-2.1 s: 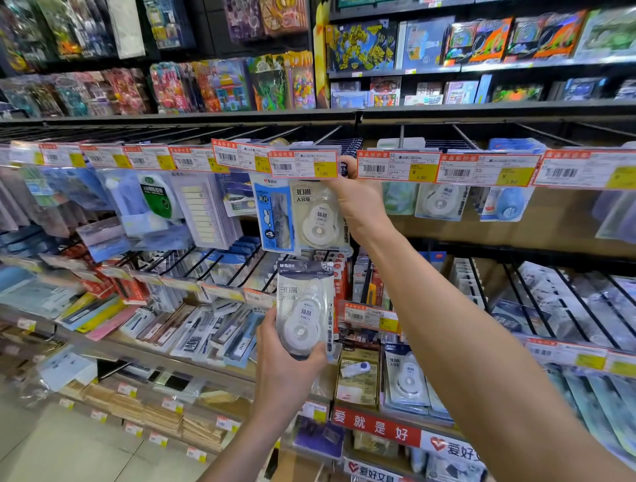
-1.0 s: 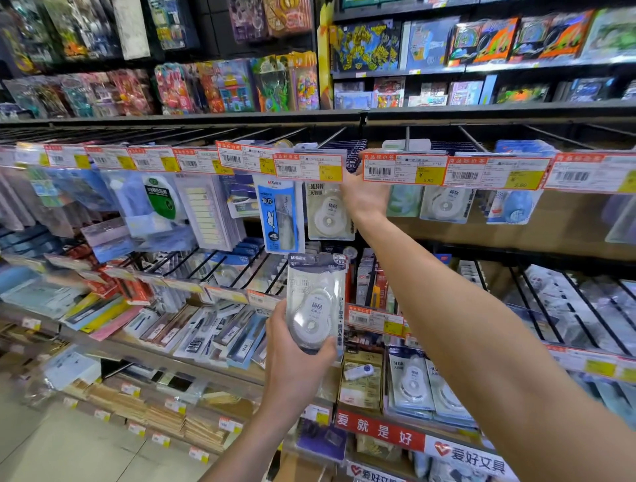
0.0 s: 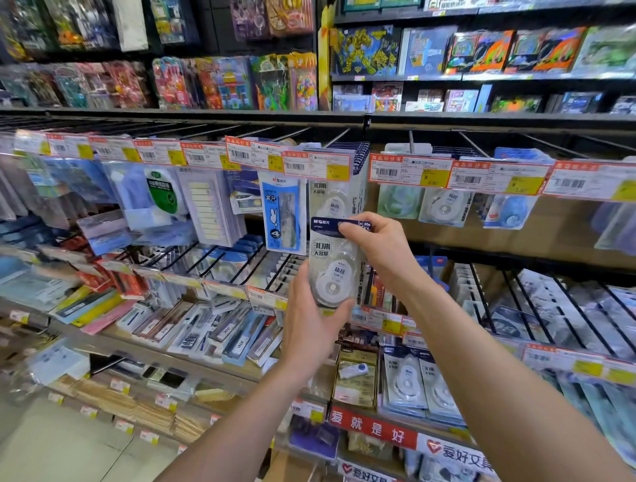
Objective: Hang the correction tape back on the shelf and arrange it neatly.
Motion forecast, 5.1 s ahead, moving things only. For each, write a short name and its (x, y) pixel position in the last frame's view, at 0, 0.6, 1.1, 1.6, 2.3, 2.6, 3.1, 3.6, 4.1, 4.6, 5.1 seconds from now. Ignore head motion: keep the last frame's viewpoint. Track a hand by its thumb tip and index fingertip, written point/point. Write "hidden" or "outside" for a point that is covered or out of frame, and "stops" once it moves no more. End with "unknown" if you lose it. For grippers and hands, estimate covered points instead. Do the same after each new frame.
white correction tape pack with navy header: (336, 263) (335, 211) (324, 217) (329, 221) (333, 210) (327, 207) stops
white correction tape pack with navy header: hidden hidden hidden hidden hidden hidden (498, 397) (498, 397) (498, 397) (498, 390) (506, 423)
white correction tape pack with navy header: (404, 379) (404, 379) (404, 379) (404, 379) (404, 379) (404, 379) (404, 379) (404, 379) (404, 379) (405, 373) (392, 392)
left hand: (353, 299)/(306, 258) (341, 307)/(317, 273) (343, 313)/(324, 281) (338, 325)/(329, 288) (334, 332)/(327, 296) (333, 331)/(328, 293) (350, 403)/(356, 367) (372, 458)/(370, 432) (413, 396)/(393, 381) (424, 385)/(393, 369) (405, 414)/(378, 386)
right hand: (338, 226)/(340, 230) (330, 169)/(334, 179) (325, 167)/(331, 170) (325, 166)/(330, 168) (334, 159)/(342, 164) (341, 178)/(356, 185) (367, 388)/(375, 372) (440, 465)/(444, 449) (495, 402)/(521, 402) (474, 390)/(512, 396) (487, 435)/(533, 425)

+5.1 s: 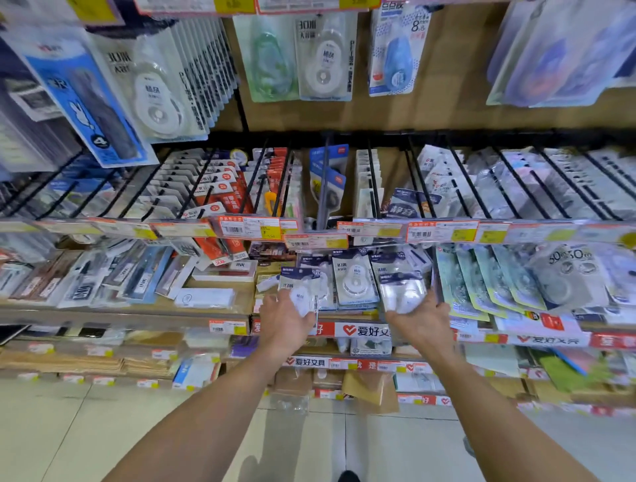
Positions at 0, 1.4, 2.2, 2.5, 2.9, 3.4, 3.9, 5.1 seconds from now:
white correction tape pack with navy header: (403, 298) (242, 207) (154, 109) (120, 84) (114, 95) (128, 93) (111, 81) hidden
white correction tape pack with navy header: (300, 295) (179, 232) (137, 252) (142, 252) (151, 241) (149, 227) (155, 197) (133, 101)
left hand: (312, 312)/(288, 292) (204, 265)/(158, 225) (166, 278)/(107, 241) (170, 279)/(107, 240) (177, 270)/(114, 229) (176, 259)/(117, 220) (182, 231)/(103, 182) (188, 185)/(117, 137)
right hand: (386, 313)/(428, 294) (230, 165)/(247, 171) (131, 44)/(131, 38) (76, 9)/(94, 12) (70, 8)/(85, 11) outside/(139, 29) (136, 97)/(148, 121) (80, 10)/(95, 14)

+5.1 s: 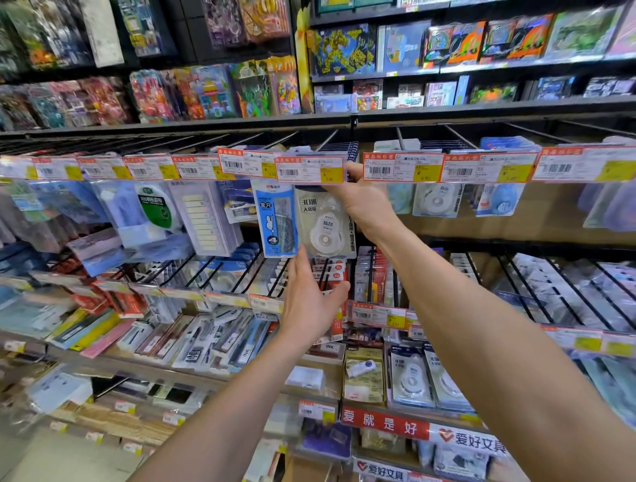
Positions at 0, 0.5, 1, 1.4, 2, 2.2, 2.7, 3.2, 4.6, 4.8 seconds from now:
white correction tape pack with navy header: hidden hidden hidden hidden (496, 383) (496, 383) (496, 383) (501, 381) (525, 434) (531, 402)
white correction tape pack with navy header: (410, 376) (410, 376) (410, 376) (410, 376) (410, 376) (410, 376) (410, 376) (410, 372) (428, 408) (429, 398)
left hand: (348, 278)/(301, 241) (345, 271)/(298, 238) (339, 271)/(297, 240) (342, 279)/(302, 242) (363, 392)/(361, 359) (370, 431)/(368, 402) (410, 422)/(403, 403) (426, 382)/(398, 369) (440, 434)/(412, 385) (442, 425)/(407, 374)
right hand: (317, 174)/(319, 174) (315, 172)/(325, 178) (325, 170)/(335, 190) (335, 185)/(355, 190) (380, 382)/(385, 359) (416, 435)/(422, 413) (486, 428)/(492, 417) (482, 376)/(514, 380) (505, 421)/(523, 421) (508, 391)/(521, 384)

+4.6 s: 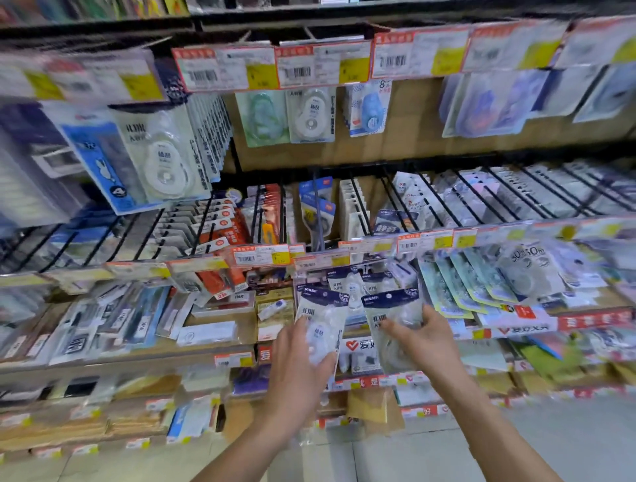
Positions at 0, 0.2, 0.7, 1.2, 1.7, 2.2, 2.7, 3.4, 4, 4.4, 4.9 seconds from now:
white correction tape pack with navy header: (396, 329) (394, 303) (382, 241) (331, 146) (315, 132) (318, 137) (309, 119) (314, 115) (314, 115) (314, 115) hidden
white correction tape pack with navy header: (321, 330) (317, 322) (314, 294) (293, 257) (286, 250) (287, 250) (290, 246) (289, 237) (337, 239) (339, 202) (312, 145)
left hand: (332, 349)/(306, 313) (329, 342)/(297, 305) (333, 316)/(293, 278) (314, 276)/(267, 242) (305, 265)/(254, 232) (309, 267)/(256, 230) (314, 263)/(264, 228) (313, 256)/(265, 219) (362, 266)/(308, 216) (356, 263)/(303, 221) (340, 272)/(307, 233)
right hand: (382, 323)/(396, 319) (378, 299)/(390, 289) (378, 200)/(387, 215) (330, 110)/(331, 102) (319, 89)/(321, 76) (320, 88)/(316, 83) (324, 92)/(325, 88) (319, 120)/(343, 106) (345, 205)/(343, 203) (335, 151)/(339, 150) (312, 86)/(313, 75)

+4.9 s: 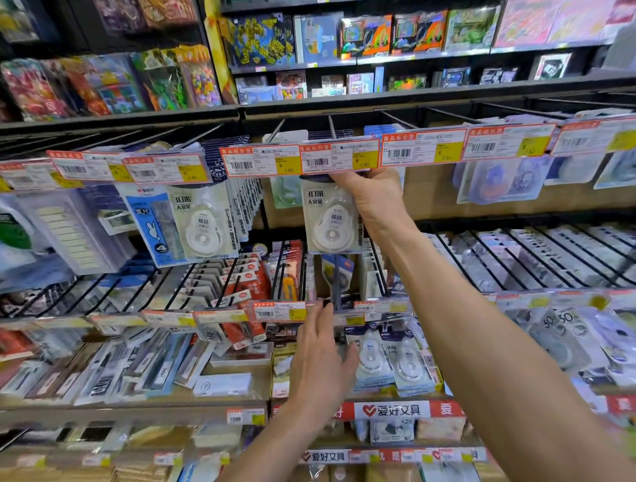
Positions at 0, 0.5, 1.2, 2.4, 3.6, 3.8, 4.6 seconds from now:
white correction tape pack with navy header: (332, 213) (336, 216) (338, 193) (331, 186) stops
white correction tape pack with navy header: (408, 361) (408, 361) (408, 361) (408, 361) (408, 363) (416, 364) (428, 375)
white correction tape pack with navy header: (370, 355) (370, 355) (370, 355) (370, 355) (370, 349) (369, 354) (370, 387)
left hand: (355, 334)/(324, 293) (354, 340)/(324, 299) (353, 349)/(330, 304) (377, 406)/(362, 378) (386, 362)/(355, 341) (384, 368)/(351, 343) (385, 405)/(340, 361)
right hand: (331, 170)/(333, 161) (341, 172)/(337, 164) (351, 170)/(357, 175) (412, 381)/(416, 378) (397, 364)/(423, 351) (406, 361)/(430, 351) (415, 343)/(423, 353)

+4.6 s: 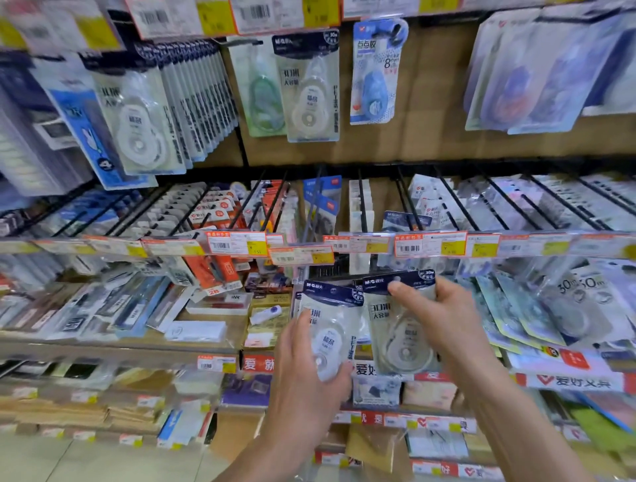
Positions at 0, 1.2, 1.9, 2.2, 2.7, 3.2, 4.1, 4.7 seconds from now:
white correction tape pack with navy header: (402, 323) (313, 101) (296, 108) (300, 109) (303, 96) (305, 93) (305, 93) hidden
white correction tape pack with navy header: (329, 330) (281, 208) (284, 211) (288, 209) (290, 208) (291, 191) (316, 120) (300, 109)
left hand: (349, 354)/(301, 302) (318, 230)/(251, 176) (319, 235)/(253, 183) (323, 234)/(259, 181) (323, 235)/(263, 182) (322, 218)/(264, 166) (332, 218)/(291, 181) (337, 223)/(322, 223)
right hand: (389, 284)/(398, 296) (307, 42)/(313, 38) (287, 47)/(289, 36) (295, 40)/(291, 31) (308, 43)/(337, 29) (325, 44)/(349, 44) (311, 68)/(311, 58) (310, 52)/(298, 38)

